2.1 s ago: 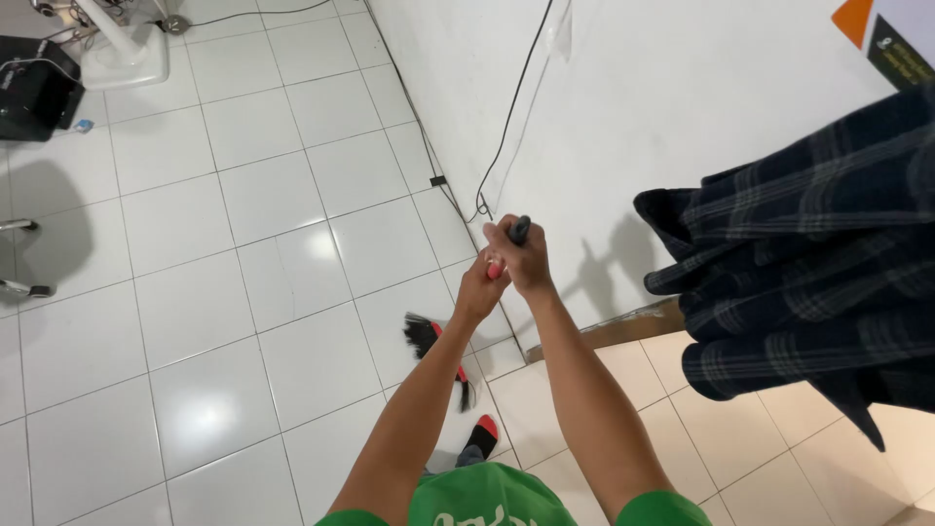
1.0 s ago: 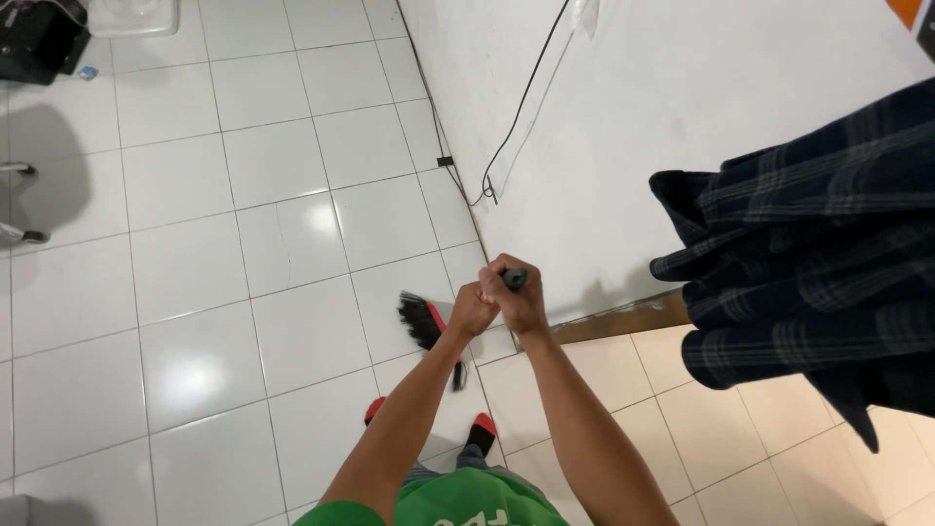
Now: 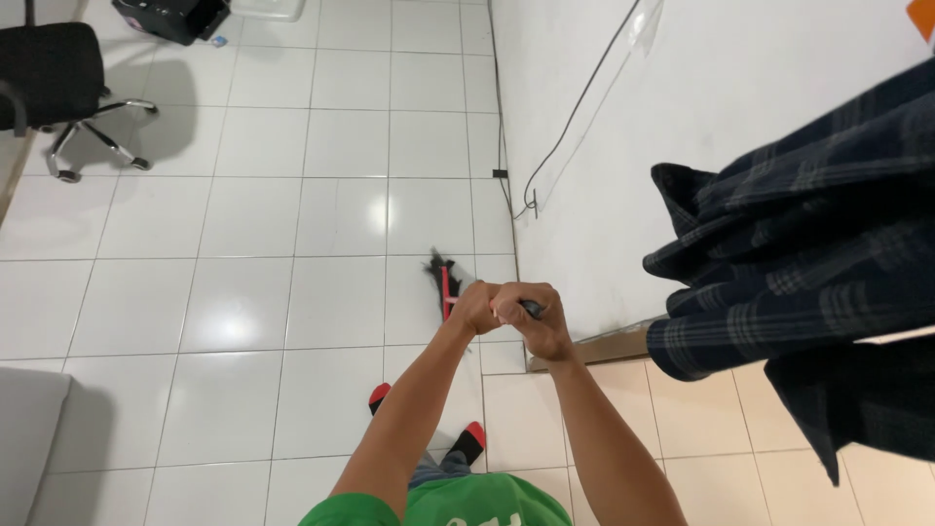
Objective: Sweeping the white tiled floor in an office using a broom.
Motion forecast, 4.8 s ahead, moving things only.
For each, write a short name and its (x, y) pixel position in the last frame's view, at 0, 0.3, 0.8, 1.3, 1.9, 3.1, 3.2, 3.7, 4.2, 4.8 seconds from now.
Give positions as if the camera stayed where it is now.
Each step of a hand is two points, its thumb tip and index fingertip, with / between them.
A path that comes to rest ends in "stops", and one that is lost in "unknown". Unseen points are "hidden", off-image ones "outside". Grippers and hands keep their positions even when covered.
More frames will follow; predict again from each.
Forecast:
pink-red broom with black bristles: (457, 300) (409, 298) (472, 260) (407, 241) (335, 234) (423, 142) (416, 144) (448, 106) (454, 89) (339, 108)
left hand: (510, 307)/(508, 300) (470, 303)/(469, 307) (536, 284)/(542, 268) (468, 274)/(468, 270) (401, 257)/(409, 254) (467, 179)/(466, 177) (461, 181)/(460, 179) (502, 140)/(508, 139) (497, 142)/(500, 136) (396, 142)/(399, 142)
right hand: (501, 301)/(506, 318) (502, 282)/(496, 309) (547, 262)/(540, 301) (429, 248)/(441, 270) (431, 211)/(420, 240) (480, 98)/(484, 132) (483, 98)/(484, 131) (558, 51)/(549, 89) (465, 61)/(478, 88) (426, 49)/(423, 84)

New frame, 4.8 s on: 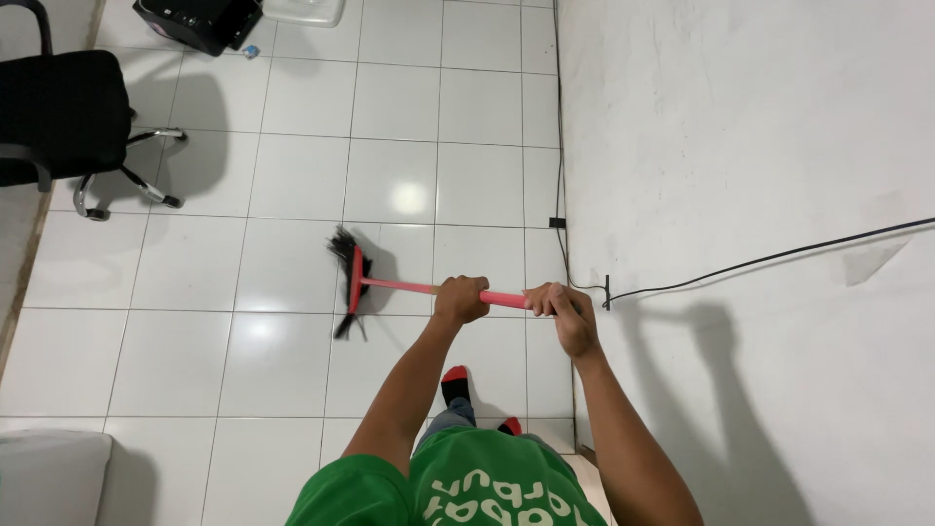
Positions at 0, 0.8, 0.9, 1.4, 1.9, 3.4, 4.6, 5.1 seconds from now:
pink-red broom with black bristles: (427, 289) (579, 229) (575, 213) (506, 183) (639, 127) (608, 59) (583, 3) outside
left hand: (481, 297)/(483, 292) (614, 269)/(618, 254) (608, 256)/(613, 249) (536, 210)/(538, 205) (676, 171)/(680, 167) (631, 115)/(636, 108) (622, 57)/(627, 60) (614, 26)/(616, 28)
right hand: (559, 281)/(548, 314) (636, 246)/(632, 270) (662, 226)/(654, 254) (638, 159)/(627, 194) (824, 78)/(783, 129) (648, 41)/(647, 71) outside outside

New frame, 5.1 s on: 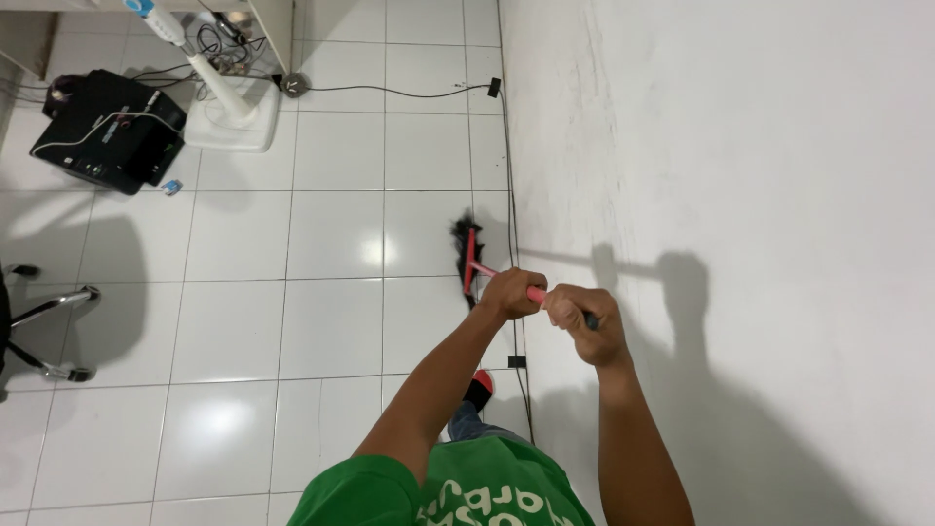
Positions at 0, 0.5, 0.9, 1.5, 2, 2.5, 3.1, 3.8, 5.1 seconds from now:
pink-red broom with black bristles: (492, 273) (408, 276) (510, 206) (447, 181) (435, 177) (481, 144) (362, 170) (510, 34) (507, 8)
left hand: (536, 300)/(540, 296) (462, 284)/(465, 273) (561, 237)/(571, 223) (502, 203)/(502, 204) (495, 198)/(503, 193) (526, 189)/(529, 183) (417, 192)/(419, 195) (546, 79)/(546, 77) (542, 63)/(552, 50)
right hand: (561, 305)/(567, 326) (535, 255)/(534, 287) (626, 190)/(616, 235) (536, 138)/(537, 179) (566, 123)/(557, 161) (511, 137)/(518, 169) (473, 127)/(470, 161) (533, 1)/(535, 28) outside

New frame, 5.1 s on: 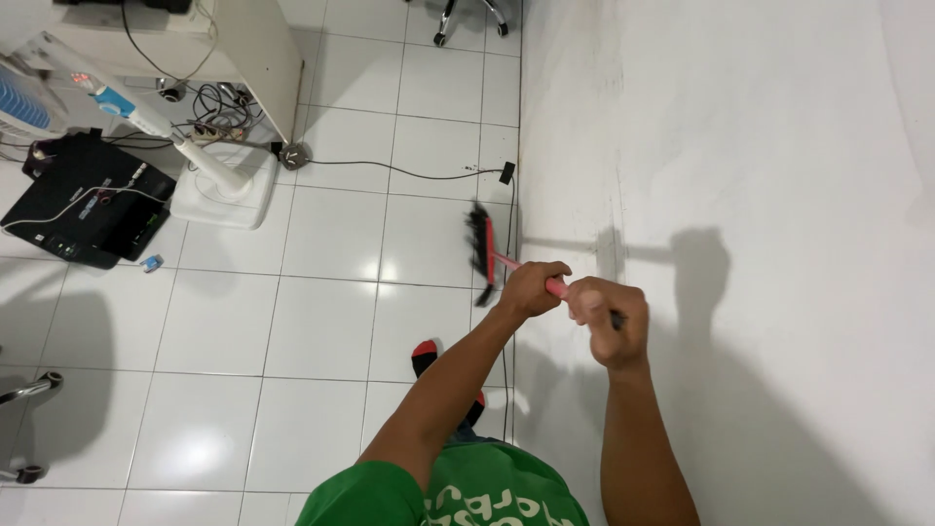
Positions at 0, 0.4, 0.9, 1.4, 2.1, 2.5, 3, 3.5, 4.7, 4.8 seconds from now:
pink-red broom with black bristles: (516, 266) (476, 241) (404, 221) (504, 156) (465, 146) (429, 159) (453, 144) (403, 183) (446, 91) (438, 88)
left hand: (555, 292)/(568, 274) (527, 271)/(525, 267) (459, 236)/(464, 236) (551, 204)/(552, 200) (517, 177)/(519, 177) (483, 180)/(485, 183) (509, 174)/(500, 171) (452, 200)/(455, 200) (493, 125)/(494, 130) (486, 123)/(486, 127)
right hand: (593, 290)/(585, 321) (522, 264)/(532, 291) (494, 191)/(494, 229) (564, 154)/(566, 194) (557, 103)/(557, 146) (544, 110)/(541, 151) (513, 131)/(517, 163) (513, 120)/(510, 158) (560, 31)/(551, 73) (557, 25)/(547, 67)

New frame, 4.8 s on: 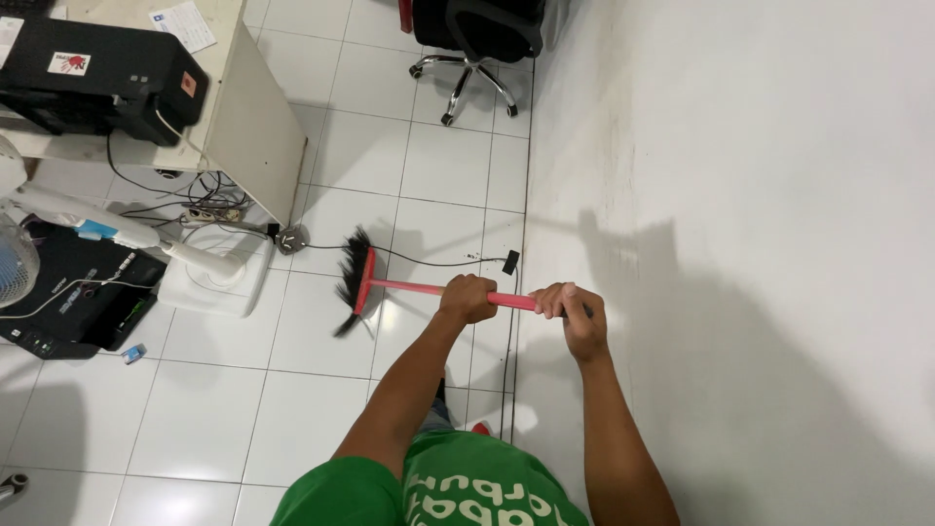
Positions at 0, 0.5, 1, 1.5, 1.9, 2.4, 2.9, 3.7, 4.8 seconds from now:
pink-red broom with black bristles: (435, 291) (540, 236) (475, 235) (457, 215) (534, 157) (496, 115) (499, 92) (501, 46) (492, 2)
left hand: (488, 300)/(488, 302) (578, 270)/(582, 263) (524, 261)/(524, 261) (510, 247)/(514, 244) (572, 198)/(573, 191) (538, 150)/(542, 152) (544, 131)/(549, 132) (544, 83)/(547, 86) (536, 53)/(536, 53)
right hand: (570, 280)/(558, 315) (625, 253)/(608, 286) (560, 242)/(554, 274) (592, 221)/(570, 255) (574, 151)/(569, 186) (577, 60)/(570, 103) (634, 31)/(615, 70) outside/(590, 14) outside

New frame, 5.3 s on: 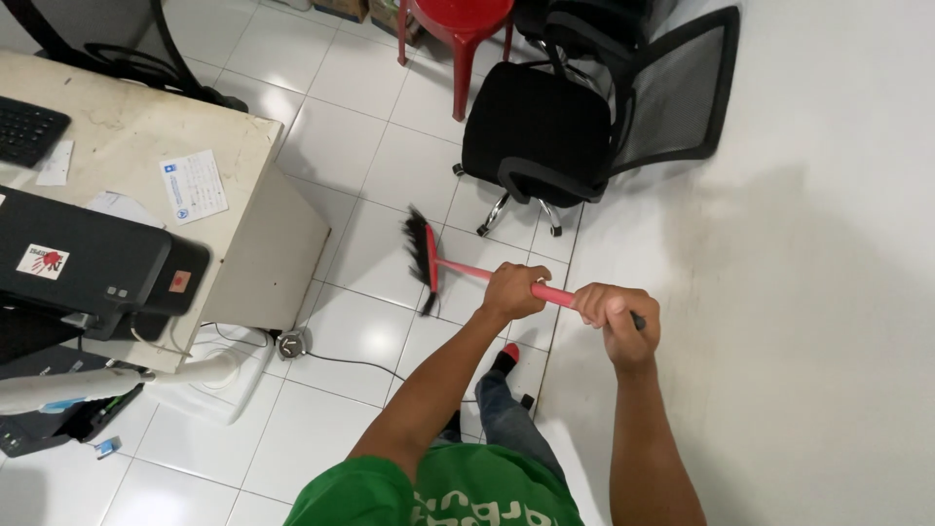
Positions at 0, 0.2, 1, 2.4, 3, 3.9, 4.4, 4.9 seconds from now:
pink-red broom with black bristles: (484, 275) (505, 223) (477, 176) (424, 67) outside outside outside outside
left hand: (536, 288)/(543, 282) (551, 246)/(562, 235) (518, 188)/(520, 168) (473, 86)/(474, 79) outside outside outside outside
right hand: (615, 294)/(602, 326) (615, 241)/(607, 274) (586, 126)/(583, 159) outside outside outside outside outside

